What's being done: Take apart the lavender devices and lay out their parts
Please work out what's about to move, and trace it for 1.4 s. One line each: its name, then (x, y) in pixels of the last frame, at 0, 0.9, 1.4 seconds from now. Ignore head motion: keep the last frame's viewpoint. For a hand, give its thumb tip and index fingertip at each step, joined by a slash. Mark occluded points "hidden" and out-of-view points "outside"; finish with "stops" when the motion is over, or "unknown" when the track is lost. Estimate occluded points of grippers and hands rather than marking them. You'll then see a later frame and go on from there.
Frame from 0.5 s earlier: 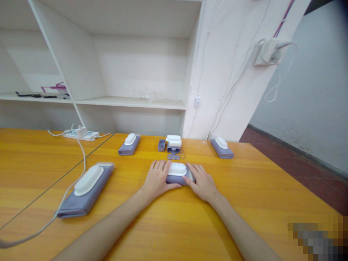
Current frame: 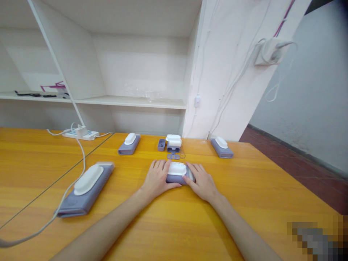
left hand: (180, 185)/(172, 162) (180, 186)/(172, 162) (176, 178)/(173, 165)

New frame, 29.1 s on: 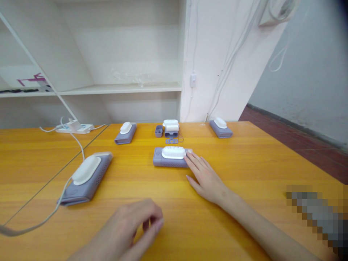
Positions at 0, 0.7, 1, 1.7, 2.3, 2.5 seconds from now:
left hand: (156, 223)/(156, 228) (181, 170)/(178, 146) (178, 169)/(173, 149) (170, 163)/(164, 147) (170, 166)/(165, 150) (170, 167)/(165, 150)
right hand: (191, 176)/(184, 157) (183, 171)/(185, 148) (183, 172)/(181, 151) (188, 160)/(192, 147) (179, 167)/(180, 148) (178, 168)/(179, 148)

